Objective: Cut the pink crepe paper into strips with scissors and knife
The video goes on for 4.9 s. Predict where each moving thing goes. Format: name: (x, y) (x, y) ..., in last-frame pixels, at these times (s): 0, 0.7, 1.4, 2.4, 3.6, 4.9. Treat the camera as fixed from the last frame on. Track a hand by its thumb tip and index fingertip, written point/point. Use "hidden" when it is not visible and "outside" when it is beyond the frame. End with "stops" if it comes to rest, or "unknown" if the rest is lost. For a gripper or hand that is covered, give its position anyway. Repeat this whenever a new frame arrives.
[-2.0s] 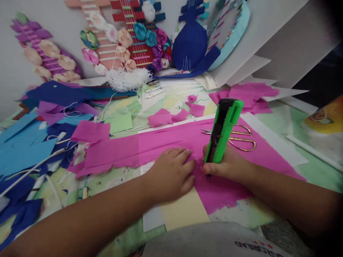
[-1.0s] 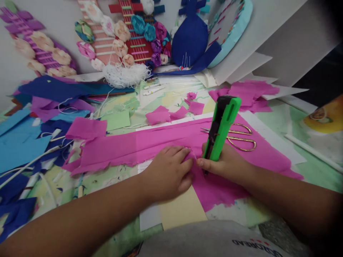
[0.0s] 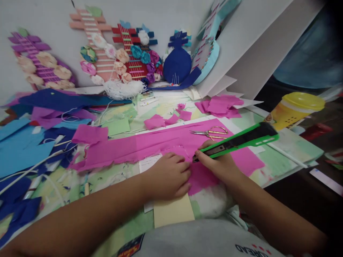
green utility knife: (236, 141) (225, 147) (225, 143) (216, 143) (216, 143) (226, 140)
pale yellow card: (173, 207) (174, 212) (175, 215) (174, 213) (173, 210) (172, 210)
left hand: (191, 184)/(192, 175) (192, 186)/(189, 177) (190, 184)/(189, 178) (189, 185)/(185, 180) (189, 185)/(188, 179) (189, 186)/(190, 179)
right hand: (198, 152)/(201, 155) (194, 156)/(198, 159) (192, 160)/(202, 161) (191, 163)/(200, 162) (190, 164)/(201, 167) (194, 162)/(204, 165)

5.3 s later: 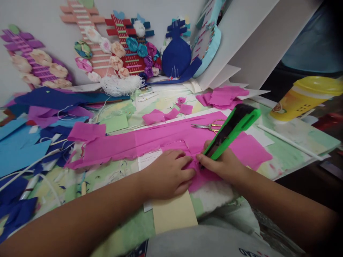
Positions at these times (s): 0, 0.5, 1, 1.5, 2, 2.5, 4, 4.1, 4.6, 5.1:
green utility knife: (230, 132) (228, 134) (219, 136) (216, 140) (221, 138) (227, 137) (272, 138) (268, 129) (228, 128) (241, 139)
pale yellow card: (173, 209) (174, 210) (175, 209) (173, 213) (170, 216) (167, 220) (185, 237) (184, 236) (188, 244) (188, 242)
large pink crepe paper sheet: (171, 138) (174, 138) (176, 138) (174, 138) (179, 138) (175, 142) (179, 142) (179, 142) (179, 142) (184, 143)
left hand: (192, 182)/(191, 175) (193, 181)/(191, 175) (193, 182)/(191, 175) (189, 186)/(194, 178) (196, 197)/(198, 186) (195, 203)/(198, 185) (191, 187)/(187, 188) (186, 188)/(186, 188) (198, 190)/(190, 184) (186, 190)/(191, 182)
right hand: (196, 157)/(207, 162) (196, 158)/(207, 162) (194, 162)/(206, 165) (194, 165)/(202, 167) (194, 168)/(205, 167) (195, 167)/(206, 168) (224, 141)/(217, 145) (220, 139)/(208, 136) (188, 148)/(183, 143) (201, 162)/(204, 168)

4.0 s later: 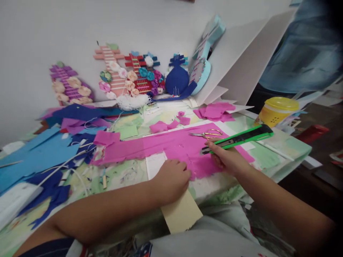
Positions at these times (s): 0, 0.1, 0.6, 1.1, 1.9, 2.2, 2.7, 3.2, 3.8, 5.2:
green utility knife: (239, 139) (235, 133) (212, 133) (220, 141) (227, 150) (223, 142) (222, 144) (196, 145) (176, 146) (225, 131)
pale yellow card: (181, 211) (179, 210) (179, 219) (182, 222) (183, 222) (183, 222) (185, 222) (185, 217) (106, 192) (106, 192)
large pink crepe paper sheet: (177, 143) (177, 143) (177, 143) (181, 144) (180, 144) (178, 144) (177, 143) (176, 144) (184, 143) (183, 140)
left hand: (187, 179)/(184, 180) (182, 180)/(183, 180) (192, 182)/(186, 178) (183, 182)/(187, 177) (184, 183)/(188, 177) (185, 182)/(189, 177) (185, 182)/(188, 178) (188, 182)/(185, 182) (191, 181)/(185, 162) (183, 170)/(184, 171)
right hand: (208, 142)/(206, 146) (204, 140)/(198, 139) (183, 146)/(180, 145) (193, 158)/(196, 164) (192, 164)/(197, 166) stops

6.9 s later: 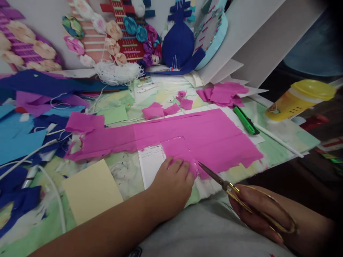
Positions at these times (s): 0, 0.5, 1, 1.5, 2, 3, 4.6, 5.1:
gold-handled scissors: (238, 194) (225, 191) (223, 186) (218, 180) (223, 177) (208, 167) (239, 185) (239, 171)
left hand: (189, 183)/(189, 175) (187, 183)/(190, 175) (188, 181)/(188, 178) (193, 180)/(191, 177) (190, 180)/(190, 179) (188, 181)/(189, 179) (178, 160)/(179, 165) (185, 174)/(183, 177)
right hand: (239, 189)/(236, 216) (232, 170)/(232, 208) (233, 172)/(226, 208) (217, 163)/(212, 195) (221, 167)/(221, 198) (204, 158)/(214, 186) (241, 164)/(243, 214) unknown

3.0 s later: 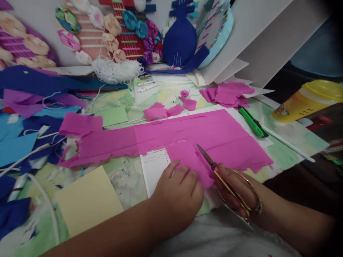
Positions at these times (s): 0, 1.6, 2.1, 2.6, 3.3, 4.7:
gold-handled scissors: (224, 178) (258, 202) (255, 182) (251, 166) (209, 135) (201, 134)
large pink crepe paper sheet: (188, 134) (190, 133) (190, 136) (189, 138) (208, 135) (188, 129)
small pink crepe paper strip: (185, 156) (183, 152) (184, 158) (184, 156) (187, 132) (168, 126)
left hand: (196, 190)/(197, 188) (186, 168)/(185, 173) (194, 183)/(191, 187) (187, 171)/(182, 180) (180, 128)/(173, 136) (162, 113)/(158, 116)
right hand: (215, 165)/(226, 197) (257, 173)/(264, 233) unknown

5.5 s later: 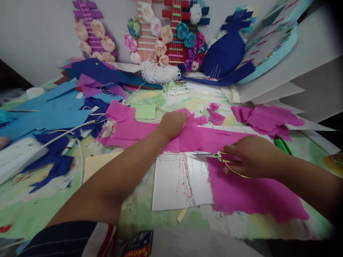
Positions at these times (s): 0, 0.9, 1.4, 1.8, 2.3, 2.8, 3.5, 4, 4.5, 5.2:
gold-handled scissors: (221, 157) (214, 156) (210, 161) (274, 164) (223, 156) (207, 150) (205, 150) (212, 160) (230, 124) (260, 142)
large pink crepe paper sheet: (206, 143) (208, 142) (208, 143) (209, 143) (211, 142) (206, 144) (222, 161) stops
small pink crepe paper strip: (189, 133) (190, 133) (190, 133) (188, 124) (188, 122) (190, 127) (191, 126) (185, 105) (201, 127) (218, 148)
left hand: (186, 119)/(183, 120) (186, 118)/(183, 119) (185, 118)/(183, 119) (182, 105)/(180, 110) (183, 100)/(178, 106) (182, 106)/(177, 111) (185, 104)/(179, 110) (170, 82)/(164, 92) (217, 116)/(201, 121) (229, 117)/(218, 121)
right hand: (228, 162)/(234, 161) (219, 163)/(226, 161) (219, 164)/(223, 164) (261, 172)/(266, 175) (221, 164)/(229, 159) (212, 160)/(215, 148) (213, 155)/(218, 151) (219, 168)/(224, 163) (207, 140)/(211, 129) (232, 152)/(240, 149)

